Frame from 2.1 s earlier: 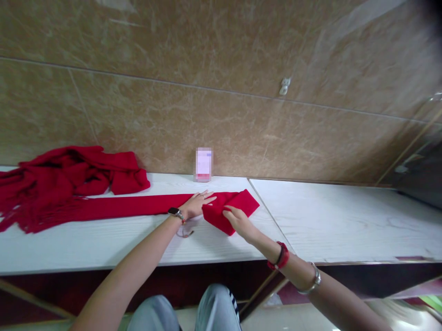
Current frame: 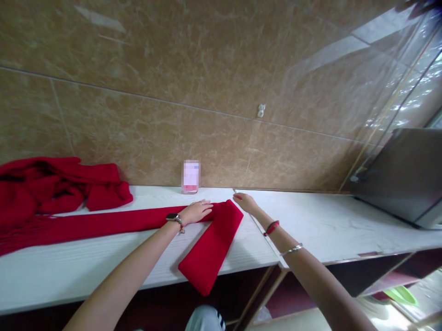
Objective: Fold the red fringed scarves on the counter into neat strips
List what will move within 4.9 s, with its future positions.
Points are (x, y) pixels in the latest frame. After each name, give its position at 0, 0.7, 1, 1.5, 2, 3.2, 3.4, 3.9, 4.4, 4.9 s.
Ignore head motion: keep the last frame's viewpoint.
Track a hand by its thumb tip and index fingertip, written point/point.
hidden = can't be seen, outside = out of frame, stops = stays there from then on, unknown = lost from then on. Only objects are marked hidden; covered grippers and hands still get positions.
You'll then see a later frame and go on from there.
red fringed scarf: (148, 219) (149, 220) (147, 219) (146, 219) (147, 220) (169, 212) (167, 213) (180, 213) (177, 214) (177, 215)
left hand: (211, 210)/(214, 207) (208, 216)/(212, 211) (204, 216)/(207, 210) (205, 219)/(206, 209) (202, 220)/(204, 211) (132, 218)/(138, 209) (109, 222)/(117, 212) (109, 226)/(116, 214) (103, 231)/(110, 230) (94, 239)/(103, 237)
right hand: (232, 199)/(230, 202) (234, 203)/(233, 201) (230, 202)/(231, 197) (217, 211)/(220, 200) (213, 221)/(207, 214) unknown

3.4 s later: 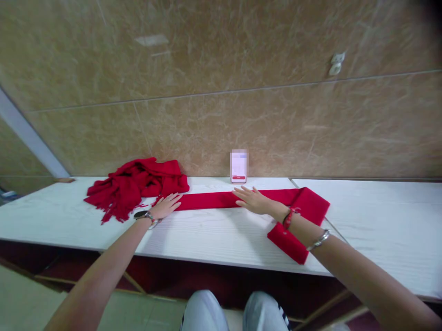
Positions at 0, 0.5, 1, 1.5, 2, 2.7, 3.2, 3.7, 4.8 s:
red fringed scarf: (220, 200) (232, 200) (230, 201) (229, 202) (230, 202) (231, 200) (255, 199) (267, 207) (273, 207)
left hand: (179, 204)/(183, 196) (179, 207)/(182, 197) (177, 210)/(180, 210) (172, 215)/(177, 214) (186, 204)/(188, 200) (179, 196)/(178, 195) (235, 183)/(235, 177) (264, 201)/(271, 204) (279, 194)/(276, 190)
right hand: (238, 202)/(232, 193) (203, 212)/(200, 203) (197, 210)/(194, 211) (199, 213)/(195, 212) (197, 213)/(191, 209) (199, 212)/(194, 207) (279, 212)/(274, 208) (293, 218)/(283, 219) (285, 197)/(283, 195)

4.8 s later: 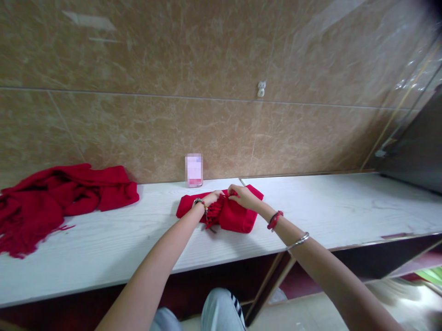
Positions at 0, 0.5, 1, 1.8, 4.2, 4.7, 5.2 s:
red fringed scarf: (222, 208) (222, 209) (220, 204) (219, 203) (206, 209) stops
right hand: (231, 197)/(229, 196) (227, 195)/(223, 192) (237, 200)/(234, 200) (230, 206)/(224, 209) (221, 204)/(218, 195) (223, 192)/(224, 184) (224, 189)/(225, 181)

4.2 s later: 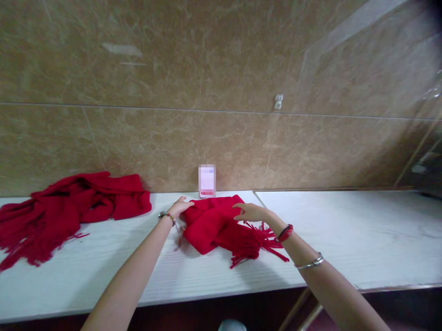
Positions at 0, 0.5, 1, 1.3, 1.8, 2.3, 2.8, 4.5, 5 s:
red fringed scarf: (220, 223) (216, 225) (216, 223) (214, 225) (217, 223) (216, 231) (218, 230) (238, 224) (222, 227)
left hand: (195, 204)/(193, 200) (184, 206)/(190, 206) (195, 207)/(193, 199) (194, 206)/(188, 195) (190, 204)/(187, 207) (188, 206)/(185, 194) (212, 220)/(213, 198) (231, 253)/(256, 242) (202, 227)/(212, 209)
right hand: (236, 219)/(233, 209) (237, 205)/(239, 196) (239, 202)/(239, 193) (224, 226)/(221, 213) (230, 214)/(224, 207) (229, 215)/(228, 207) (232, 198)/(231, 192) unknown

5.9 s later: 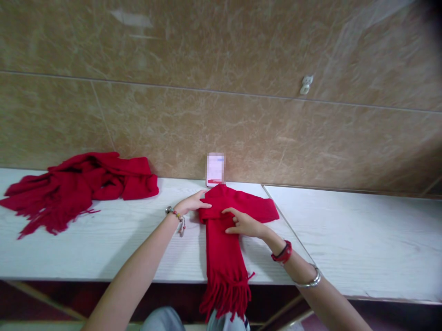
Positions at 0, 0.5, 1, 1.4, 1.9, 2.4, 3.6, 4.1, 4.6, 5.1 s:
left hand: (210, 206)/(210, 192) (209, 198)/(201, 189) (218, 227)/(213, 195) (209, 230)/(214, 200) (212, 220)/(217, 196) (215, 198)/(215, 190) (222, 202)/(219, 198) (221, 202)/(216, 204) (219, 201)/(216, 205) (221, 204)/(224, 202)
right hand: (226, 232)/(222, 215) (222, 225)/(218, 208) (261, 207)/(264, 195) (265, 197)/(267, 186) (221, 222)/(217, 206) (228, 215)/(216, 210) (241, 206)/(236, 205) (234, 208)/(228, 200) (233, 208)/(226, 203) (232, 206)/(226, 205)

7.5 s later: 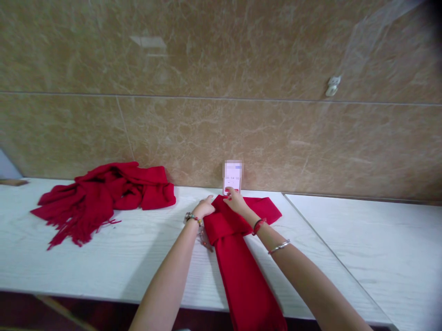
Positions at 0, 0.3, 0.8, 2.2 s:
red fringed scarf: (229, 232) (232, 233) (234, 234) (240, 239)
left hand: (215, 210)/(216, 196) (225, 212)/(227, 203) (238, 221)/(237, 209) (244, 231)/(248, 216)
right hand: (225, 200)/(224, 191) (234, 216)/(231, 207) (262, 215)/(256, 209) (268, 211)/(264, 198)

